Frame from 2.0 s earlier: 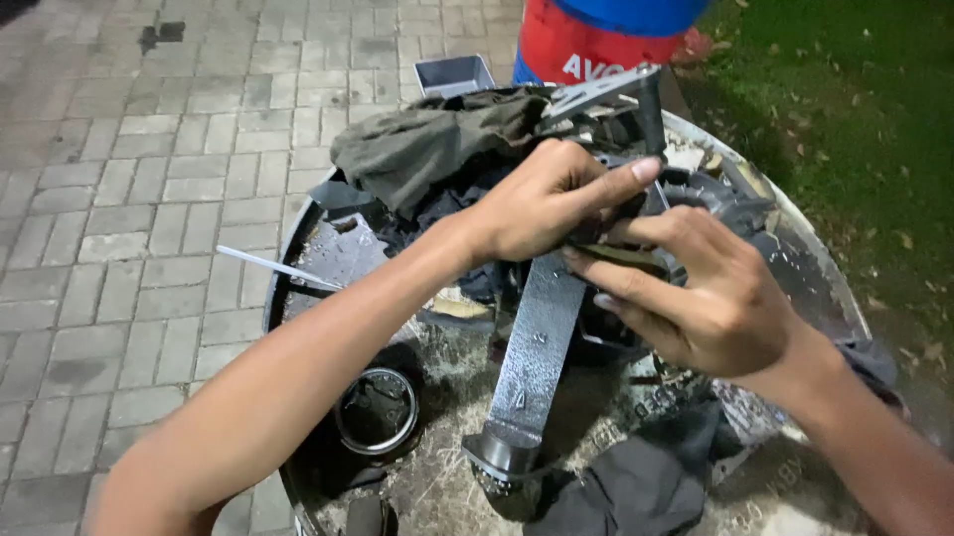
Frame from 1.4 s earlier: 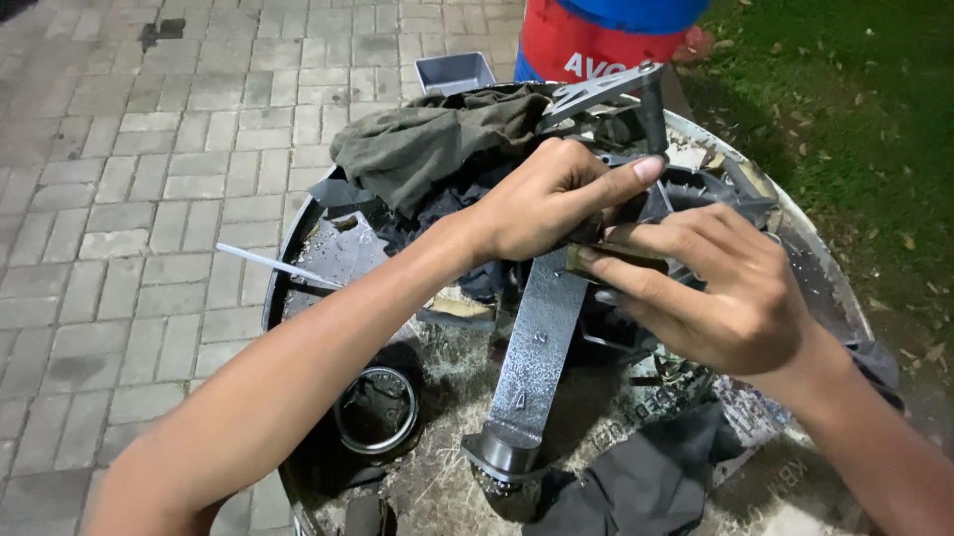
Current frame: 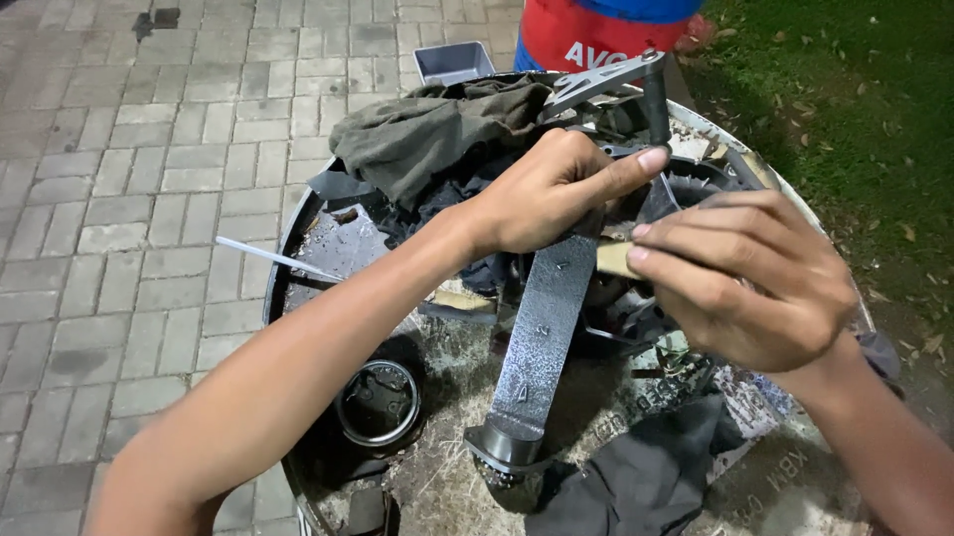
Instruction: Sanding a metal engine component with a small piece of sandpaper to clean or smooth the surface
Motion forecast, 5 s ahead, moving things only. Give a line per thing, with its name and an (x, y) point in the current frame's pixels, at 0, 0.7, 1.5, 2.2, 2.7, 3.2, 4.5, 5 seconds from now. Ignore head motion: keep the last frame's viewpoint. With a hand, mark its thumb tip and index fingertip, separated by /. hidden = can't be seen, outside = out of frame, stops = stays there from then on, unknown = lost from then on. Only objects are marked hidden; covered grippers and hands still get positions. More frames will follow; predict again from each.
small folded piece of sandpaper: (617, 261) (568, 256) stops
right hand: (635, 260)/(633, 257) (603, 271)/(597, 257) (597, 273)/(590, 252) (597, 278)/(592, 252) (596, 297)/(588, 253) (600, 287)/(587, 258) stops

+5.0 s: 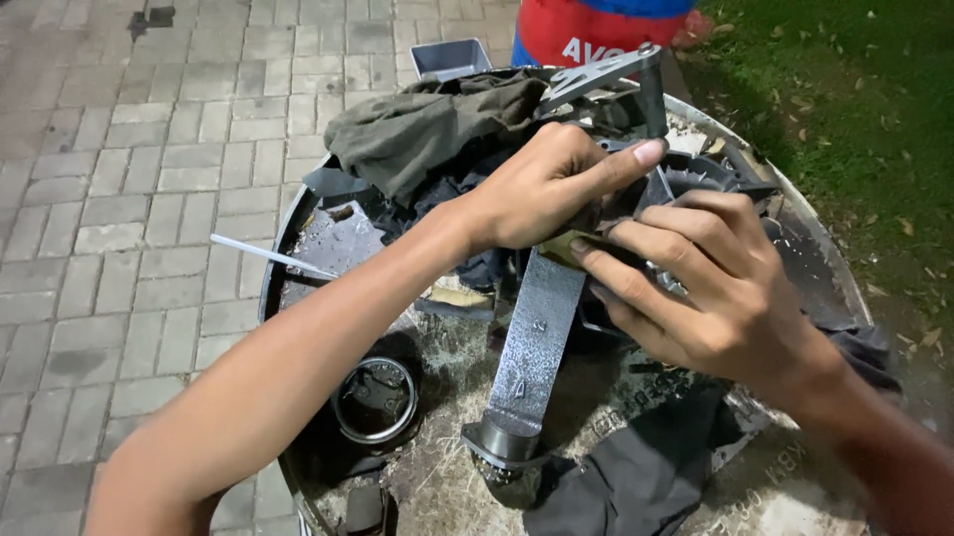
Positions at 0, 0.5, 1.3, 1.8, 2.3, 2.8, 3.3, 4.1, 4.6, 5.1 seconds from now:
small folded piece of sandpaper: (562, 246) (561, 244) (562, 245) (562, 251) (554, 275) (554, 290) (554, 290) (555, 289) (535, 336) (551, 308)
left hand: (656, 155)/(559, 201) (656, 154)/(563, 202) (658, 154)/(558, 196) (658, 156)/(565, 206) (655, 153)/(572, 216) (656, 155)/(560, 202) (654, 155)/(570, 212) (657, 154)/(567, 210) (656, 155)/(560, 197) (654, 153)/(564, 204)
right hand: (598, 279)/(591, 250) (606, 265)/(588, 245) (606, 263)/(590, 247) (596, 274)/(597, 261) (576, 266)/(584, 264) (587, 280)/(569, 273) (596, 299)/(568, 272) (595, 302)/(569, 269) (573, 368)/(536, 324) (587, 351)/(558, 297)

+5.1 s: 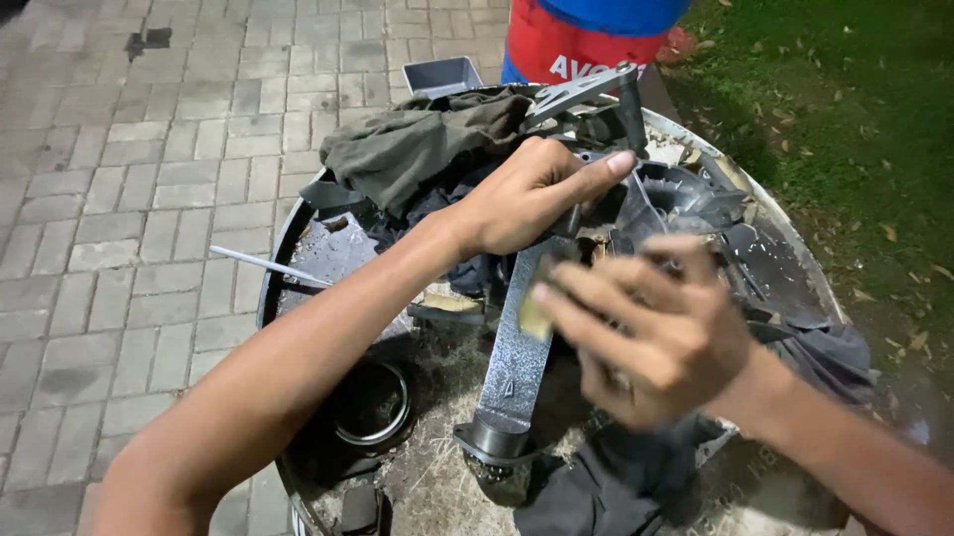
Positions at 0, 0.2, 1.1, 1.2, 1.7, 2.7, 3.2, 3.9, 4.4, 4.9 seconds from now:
small folded piece of sandpaper: (535, 310) (544, 303) (529, 315) (513, 369) (517, 357) (527, 330) (532, 305) (543, 289) (545, 294) (549, 300)
left hand: (624, 164)/(546, 213) (623, 164)/(551, 215) (625, 161)/(544, 208) (623, 159)/(551, 217) (623, 162)/(543, 207) (624, 157)/(549, 193) (621, 159)/(552, 209) (622, 154)/(543, 190) stops
right hand: (569, 349)/(541, 299) (558, 340)/(555, 283) (535, 409)/(521, 315) (527, 456)/(498, 340) (536, 437)/(518, 314) (537, 370)/(522, 313) (537, 376)/(527, 284) (534, 398)/(540, 289) (546, 375)/(536, 284) (548, 367)/(541, 291)

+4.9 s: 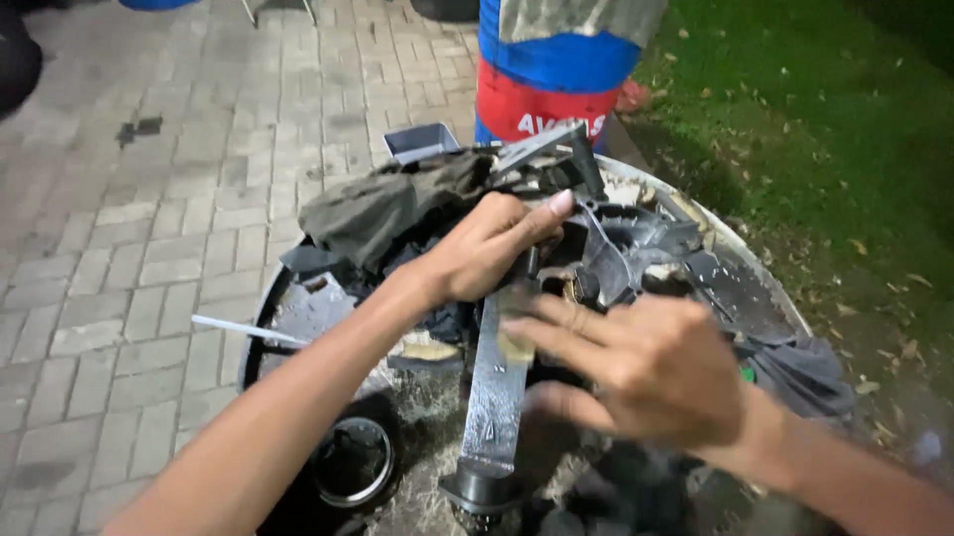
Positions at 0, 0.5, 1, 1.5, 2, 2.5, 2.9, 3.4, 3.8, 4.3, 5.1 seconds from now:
small folded piece of sandpaper: (516, 339) (509, 337) hidden hidden hidden hidden hidden hidden (495, 350) (493, 352) hidden
right hand: (520, 405)/(508, 331) (498, 387)/(503, 323) (498, 403)/(471, 379) (489, 484)/(455, 421) (477, 528)/(486, 437) (489, 502)/(479, 362) (512, 496)/(473, 378) (490, 505)/(471, 396) (504, 466)/(491, 333) (498, 437)/(488, 345) (516, 453)/(486, 345)

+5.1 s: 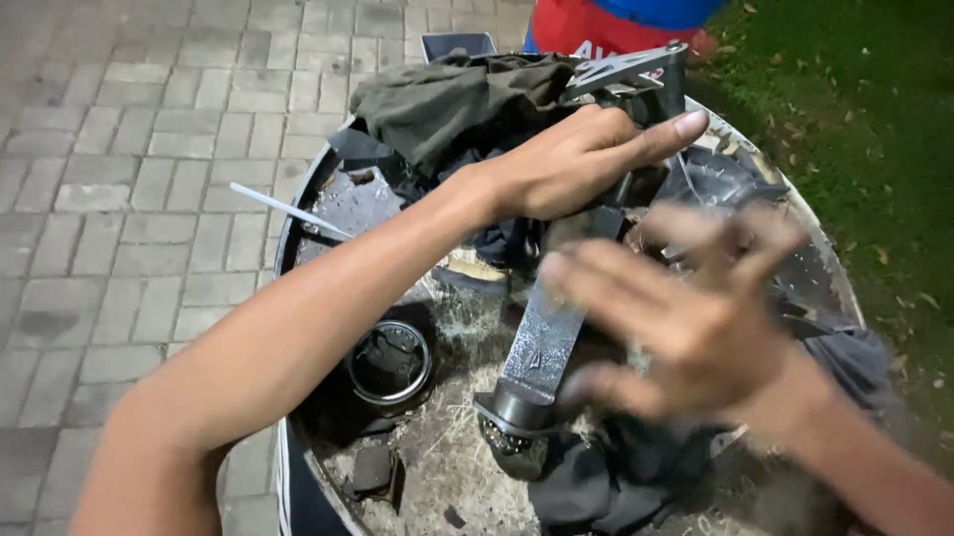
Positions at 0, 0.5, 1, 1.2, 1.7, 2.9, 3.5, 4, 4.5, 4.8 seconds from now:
small folded piece of sandpaper: hidden hidden (534, 358) (511, 350) (538, 349) (614, 258) (650, 252) (670, 252) (699, 208) (685, 220)
right hand: (575, 389)/(552, 274) (559, 489)/(499, 365) (558, 424)/(525, 382) (557, 442)/(506, 375) (589, 390)/(560, 354) (616, 285)/(632, 231) (642, 266)/(676, 217) (667, 266)/(672, 252) (709, 222)/(759, 196) (712, 228)/(733, 214)

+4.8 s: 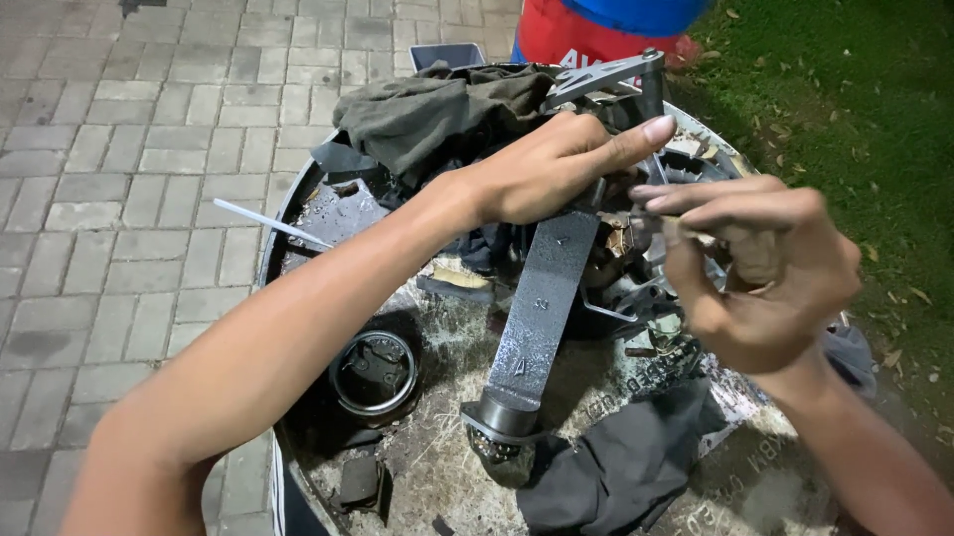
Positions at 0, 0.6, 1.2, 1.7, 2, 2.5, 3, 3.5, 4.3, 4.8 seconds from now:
small folded piece of sandpaper: (659, 223) (625, 222) (611, 225) (614, 229) (599, 225) hidden hidden hidden hidden hidden
left hand: (660, 135)/(561, 163) (662, 137)/(565, 170) (662, 134)/(581, 199) (665, 132)/(570, 180) (664, 132)/(568, 167) (657, 131)/(564, 168) (651, 126)/(563, 173) (656, 126)/(570, 171) (654, 127)/(567, 167) (656, 125)/(566, 164)
right hand: (685, 231)/(704, 217) (613, 238)/(608, 233) (612, 231)/(599, 238) (608, 250)/(603, 238) (607, 253)/(597, 242) (578, 272)/(570, 269) (593, 256)/(593, 253) (607, 272)/(594, 258) (571, 269)/(568, 272) (584, 252)/(586, 251)

